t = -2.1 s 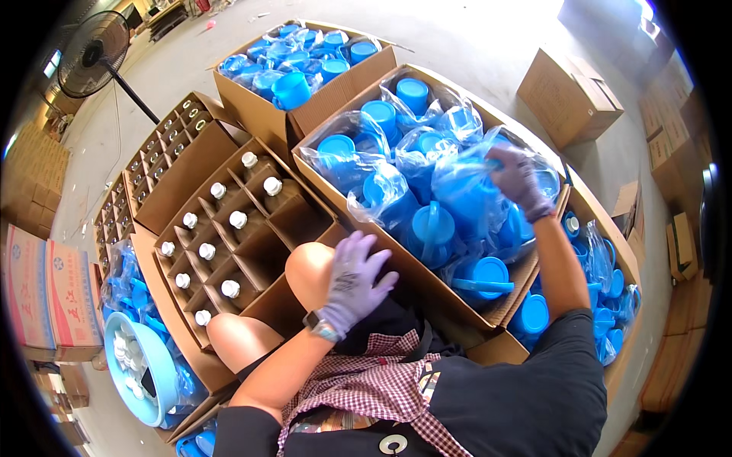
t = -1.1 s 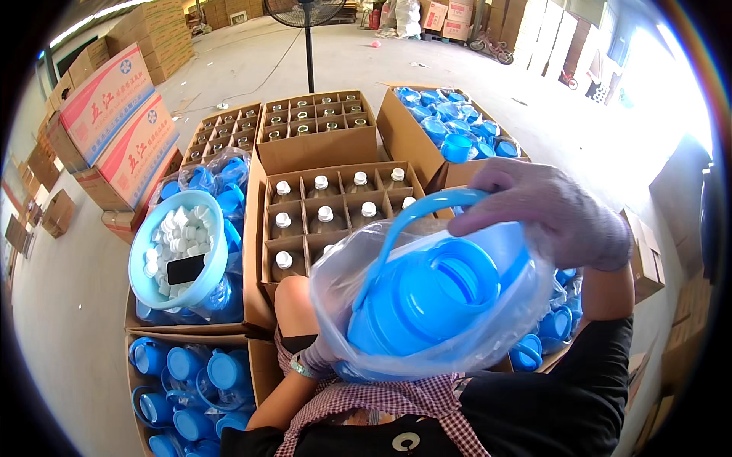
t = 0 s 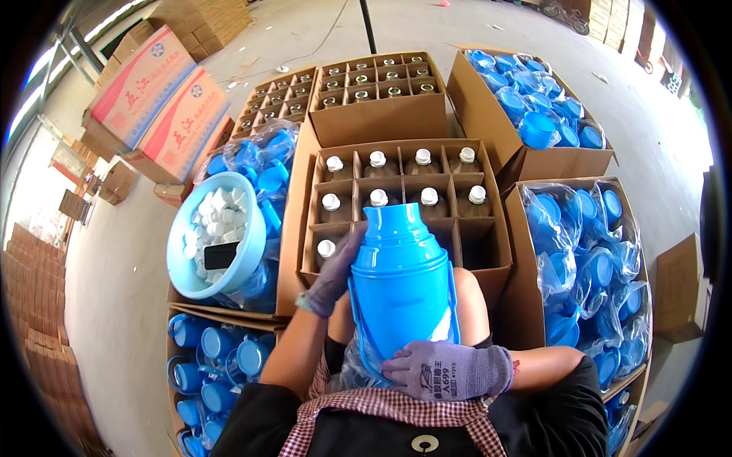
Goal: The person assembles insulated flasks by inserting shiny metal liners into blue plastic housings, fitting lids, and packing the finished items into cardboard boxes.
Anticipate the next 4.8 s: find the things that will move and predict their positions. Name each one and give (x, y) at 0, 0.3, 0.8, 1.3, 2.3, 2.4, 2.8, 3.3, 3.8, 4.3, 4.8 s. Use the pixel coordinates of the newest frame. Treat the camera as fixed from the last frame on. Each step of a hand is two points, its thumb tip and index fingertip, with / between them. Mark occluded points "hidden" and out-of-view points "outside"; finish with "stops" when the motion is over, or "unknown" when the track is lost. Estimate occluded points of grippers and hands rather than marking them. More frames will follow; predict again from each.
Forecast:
blue spouted flask top: (397, 238) (396, 229) (397, 233) (399, 231) (397, 232) (392, 241) (396, 229) (329, 219) (308, 208) (300, 247) (309, 200)
shiny liner with white cap: (430, 205) (430, 205) (430, 205) (430, 205) (430, 205) (430, 205) (430, 205) (425, 207) (430, 130) (408, 154) (401, 230)
clear plastic bag: (366, 366) (400, 352) stops
left hand: (354, 232)/(373, 226) (343, 238)/(377, 232) (349, 268)/(360, 248) (339, 269)/(369, 247) (352, 249)/(359, 240) (360, 288)/(346, 278) (372, 207)/(391, 203) (296, 202)/(328, 193) (265, 178)/(324, 154) (258, 203)/(305, 178) (266, 181)/(311, 160)
right hand: (425, 377)/(408, 375) (435, 339)/(414, 313) (441, 293)/(434, 238) (461, 251)/(449, 219) (439, 300)/(433, 231) (437, 262)/(436, 236) (441, 236)/(426, 206) (419, 211)/(425, 189) (437, 76)/(431, 43) (389, 34)/(379, 38) (377, 177)/(390, 172)

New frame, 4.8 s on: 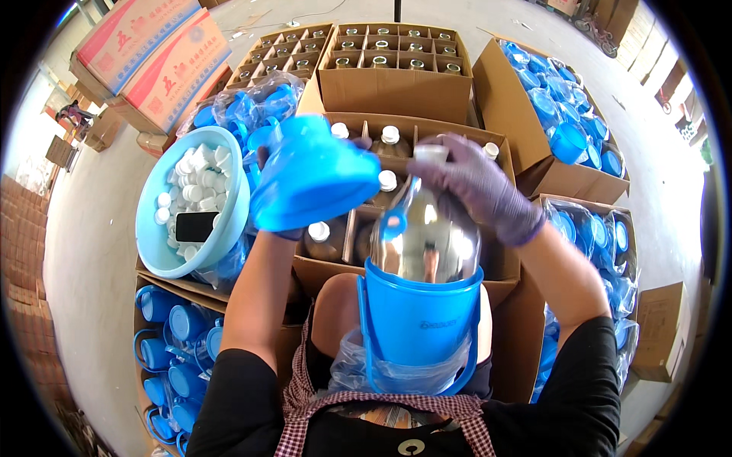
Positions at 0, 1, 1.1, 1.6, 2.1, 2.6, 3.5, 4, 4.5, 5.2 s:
blue flask housing with handle: (421, 326) (417, 333) (417, 333) (418, 334) (421, 331) (410, 339) outside outside outside outside
blue spouted flask top: (311, 174) (419, 239) (420, 239) (424, 240) (425, 242) (415, 238) (499, 436) outside (457, 456) outside
shiny liner with white cap: (426, 234) hidden hidden hidden (428, 196) (427, 192) (546, 400) (529, 408) (513, 415) outside
clear plastic bag: (400, 371) (400, 371) (400, 371) (400, 371) (400, 371) (400, 371) (374, 434) (332, 423) (344, 411) (324, 415)
left hand: (261, 144)/(321, 125) (389, 201)/(422, 203) (390, 208)/(420, 204) (406, 231)/(418, 206) (422, 236)/(409, 205) (388, 233)/(412, 215) outside/(410, 376) outside/(403, 382) (371, 441)/(395, 358) outside/(393, 357)
right hand: (411, 165)/(421, 159) (433, 227)/(428, 194) (432, 234)/(428, 193) (439, 260)/(435, 188) (471, 256)/(436, 181) (425, 309)/(448, 223) outside/(549, 425) outside outside outside

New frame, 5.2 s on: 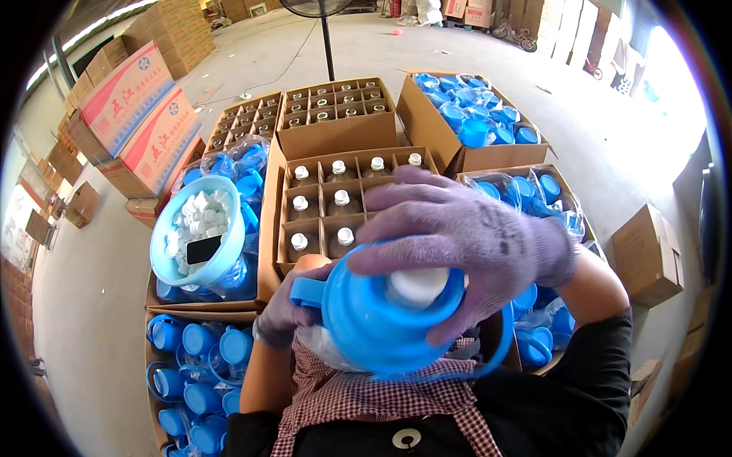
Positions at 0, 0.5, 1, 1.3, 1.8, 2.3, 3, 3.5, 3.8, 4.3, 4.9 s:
blue flask housing with handle: (366, 331) (386, 324) (383, 318) (364, 307) (349, 307) (291, 249) (325, 250) (336, 260) (326, 264) (418, 265) (434, 304)
blue spouted flask top: (400, 299) (415, 273) (421, 273) (343, 241) (260, 262) (238, 240) (203, 199) (235, 211) (236, 221) (453, 188) (504, 340)
shiny liner with white cap: (417, 283) (434, 255) (429, 261) (333, 213) hidden hidden hidden hidden hidden (474, 157) hidden
clear plastic bag: (326, 346) (343, 348) (348, 351) (371, 349) (349, 312) (297, 250) (415, 274) (420, 290) (426, 289) (435, 319) (426, 266)
left hand: (335, 329)/(355, 259) (358, 321)/(357, 257) (348, 336)/(350, 268) (300, 305)/(296, 275) (266, 316)/(285, 307) (235, 295)/(250, 273) (240, 269)/(257, 264) (256, 283)/(274, 258) (260, 286)/(280, 261) (382, 283)/(367, 230) (407, 311)/(395, 281)
right hand: (421, 320)/(363, 234) (415, 275)/(385, 195) (416, 322)/(390, 184) (448, 253)/(449, 144) (340, 289)/(330, 259) (392, 237)/(379, 229) (406, 278)/(406, 263) (413, 273)/(410, 262) (519, 246)/(511, 239) (496, 231)/(455, 217) (526, 347)/(506, 320)

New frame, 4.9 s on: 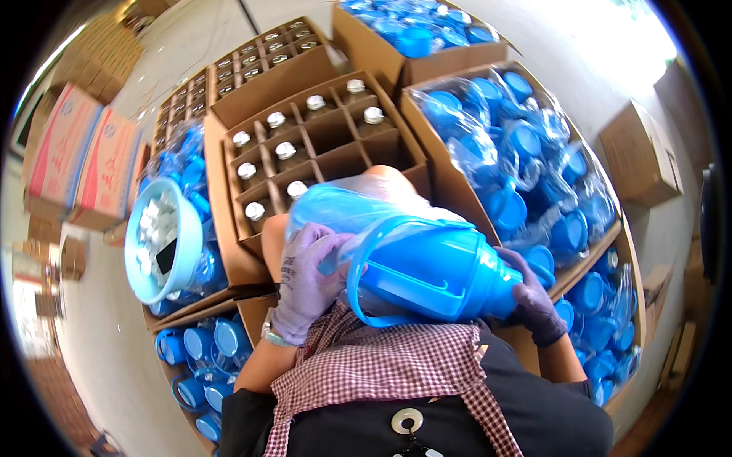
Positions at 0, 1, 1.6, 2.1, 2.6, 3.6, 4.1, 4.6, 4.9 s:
blue flask housing with handle: (395, 254) (569, 237) (571, 225) (564, 198) (547, 165) (497, 155) (514, 154) (550, 148) (557, 151)
blue spouted flask top: (489, 283) (575, 330) (621, 286) (623, 231) (578, 184) (444, 109) (467, 111) (550, 114) (559, 123)
shiny liner with white cap: hidden hidden hidden (645, 238) (596, 189) (432, 100) (475, 118) (553, 107) (563, 114)
clear plastic bag: (372, 211) (569, 240) (573, 227) (551, 187) (537, 155) (490, 166) (508, 164) (550, 148) (554, 156)
left hand: (364, 269)/(343, 236) (537, 190)/(542, 182) (498, 181)/(499, 166) (499, 169)/(498, 166) (521, 160)/(525, 137) (442, 107)/(442, 100) (471, 113)/(475, 116) (531, 117)/(533, 107) (543, 141)/(543, 135)
right hand: (517, 292)/(492, 251) (590, 322)/(603, 308) (630, 277)/(636, 263) (627, 244)/(633, 204) (584, 197)/(578, 156) (538, 220)/(538, 221) (560, 190)/(566, 182) (536, 212)/(537, 199) (541, 229)/(544, 225)

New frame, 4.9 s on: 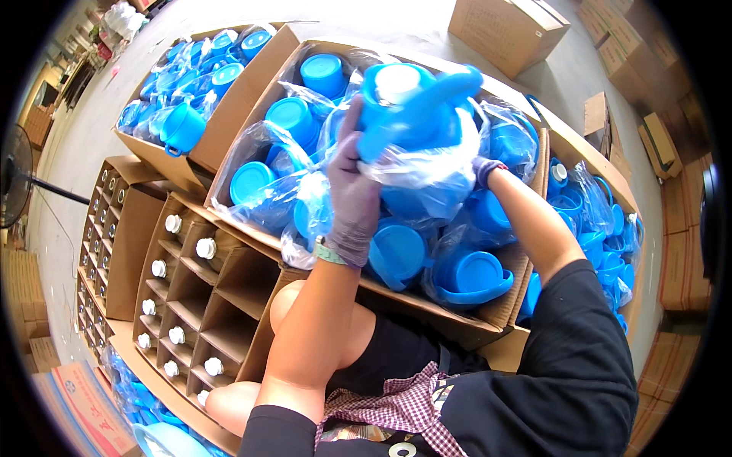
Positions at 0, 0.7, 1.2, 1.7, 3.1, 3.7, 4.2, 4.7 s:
blue flask housing with handle: (421, 154) (421, 197) (421, 197) (421, 197) hidden hidden hidden hidden
blue spouted flask top: (400, 97) (418, 176) (418, 176) hidden hidden hidden hidden hidden
shiny liner with white cap: (398, 82) (419, 170) (419, 170) hidden hidden hidden hidden hidden
clear plastic bag: (421, 169) (451, 190) (448, 204) hidden hidden hidden hidden hidden
blue cup lid: (489, 211) (489, 211) (492, 193) (416, 175) hidden hidden hidden hidden
blue flask housing with handle: (480, 232) (480, 232) (480, 232) (480, 232) outside outside (257, 452) (233, 428)
blue spouted flask top: hidden hidden hidden (504, 202) hidden outside (178, 452) (155, 409)
clear plastic bag: hidden (497, 260) (497, 260) (497, 260) outside outside (296, 450) outside
left hand: (392, 154)/(386, 141) (423, 215)/(407, 196) (438, 243)/(428, 216) (441, 246)/(431, 224) (240, 437)/(217, 396) (233, 429)/(225, 408) outside/(152, 431) (177, 419)/(185, 380)
right hand: (460, 195)/(459, 186) (487, 175)/(488, 162) (497, 214)/(493, 161) (422, 198)/(416, 152) unknown

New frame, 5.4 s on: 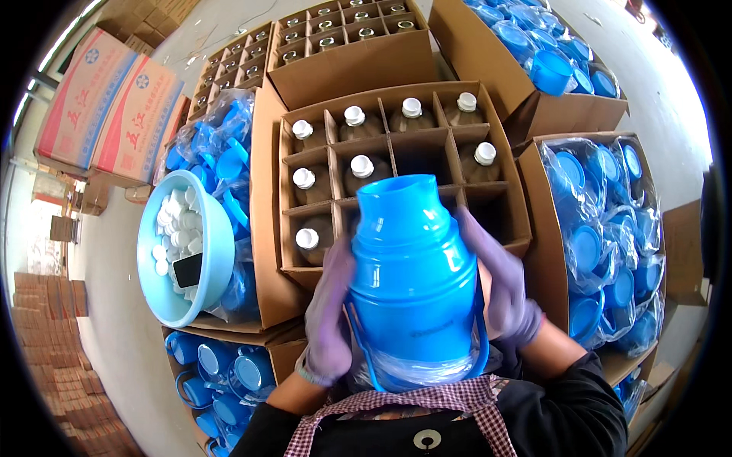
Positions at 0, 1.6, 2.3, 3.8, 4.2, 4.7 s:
blue spouted flask top: (406, 228) (404, 222) (404, 178) (257, 268) (236, 195) (401, 207)
shiny liner with white cap: (482, 163) (482, 163) (482, 163) (426, 100) (412, 202) (415, 268)
left hand: (334, 339)/(357, 258) (331, 220)/(358, 201) (337, 205)/(337, 114) (266, 203)/(315, 177) (201, 173)/(255, 137) (351, 163)/(404, 156)
right hand: (478, 283)/(458, 232) (422, 382)/(402, 289) (405, 161)/(386, 114) outside (380, 100)/(382, 87) (486, 264)/(475, 240)

